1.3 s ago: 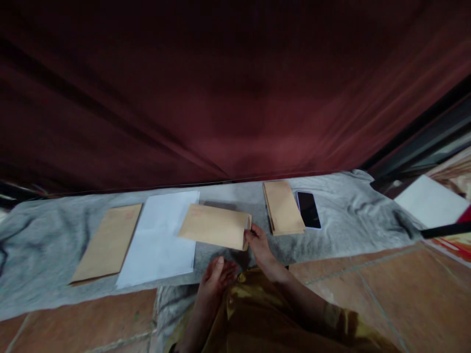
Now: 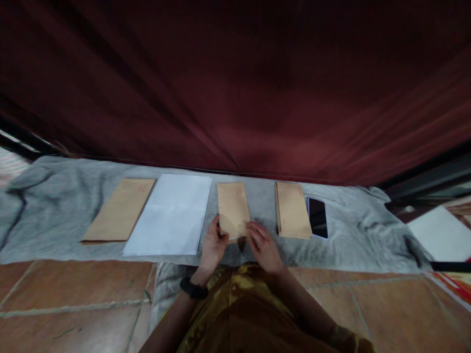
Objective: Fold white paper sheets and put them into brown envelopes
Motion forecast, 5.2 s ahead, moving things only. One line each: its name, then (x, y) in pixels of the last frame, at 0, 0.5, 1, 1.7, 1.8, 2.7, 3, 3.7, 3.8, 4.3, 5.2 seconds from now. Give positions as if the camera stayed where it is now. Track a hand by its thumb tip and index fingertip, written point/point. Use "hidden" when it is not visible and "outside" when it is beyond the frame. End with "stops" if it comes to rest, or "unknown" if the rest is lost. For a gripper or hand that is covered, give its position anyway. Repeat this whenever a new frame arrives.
left hand: (226, 236)/(221, 218) (234, 249)/(239, 237) (224, 243)/(231, 232) (228, 257)/(237, 241) (229, 256)/(237, 240) (257, 227)/(252, 207) (253, 217)/(247, 200) (236, 255)/(235, 235) (235, 260)/(234, 239) (231, 259)/(230, 238) (230, 247)/(240, 236)
right hand: (252, 239)/(245, 230) (247, 242)/(239, 235) (247, 234)/(243, 235) (227, 254)/(227, 232) (230, 254)/(231, 232) (244, 252)/(243, 235) (244, 251)/(244, 234) (245, 251)/(243, 233) (246, 251)/(244, 232) (236, 256)/(233, 238) (251, 239)/(249, 228)

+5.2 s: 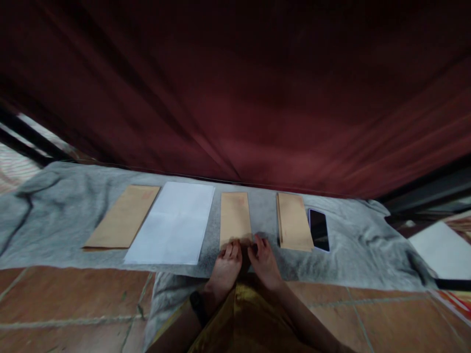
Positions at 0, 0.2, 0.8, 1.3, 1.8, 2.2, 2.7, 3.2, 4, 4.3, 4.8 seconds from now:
left hand: (231, 258)/(241, 247) (234, 255)/(240, 246) (233, 241)/(238, 236) (230, 235)/(229, 245) (233, 259)/(236, 245) (239, 266)/(241, 246) (231, 272)/(227, 249) (240, 266)/(240, 246) (247, 276)/(239, 249) (247, 276)/(242, 248) (247, 273)/(245, 248)
right hand: (252, 250)/(250, 238) (252, 240)/(249, 238) (250, 236)/(246, 236) (242, 237)/(239, 241) unknown

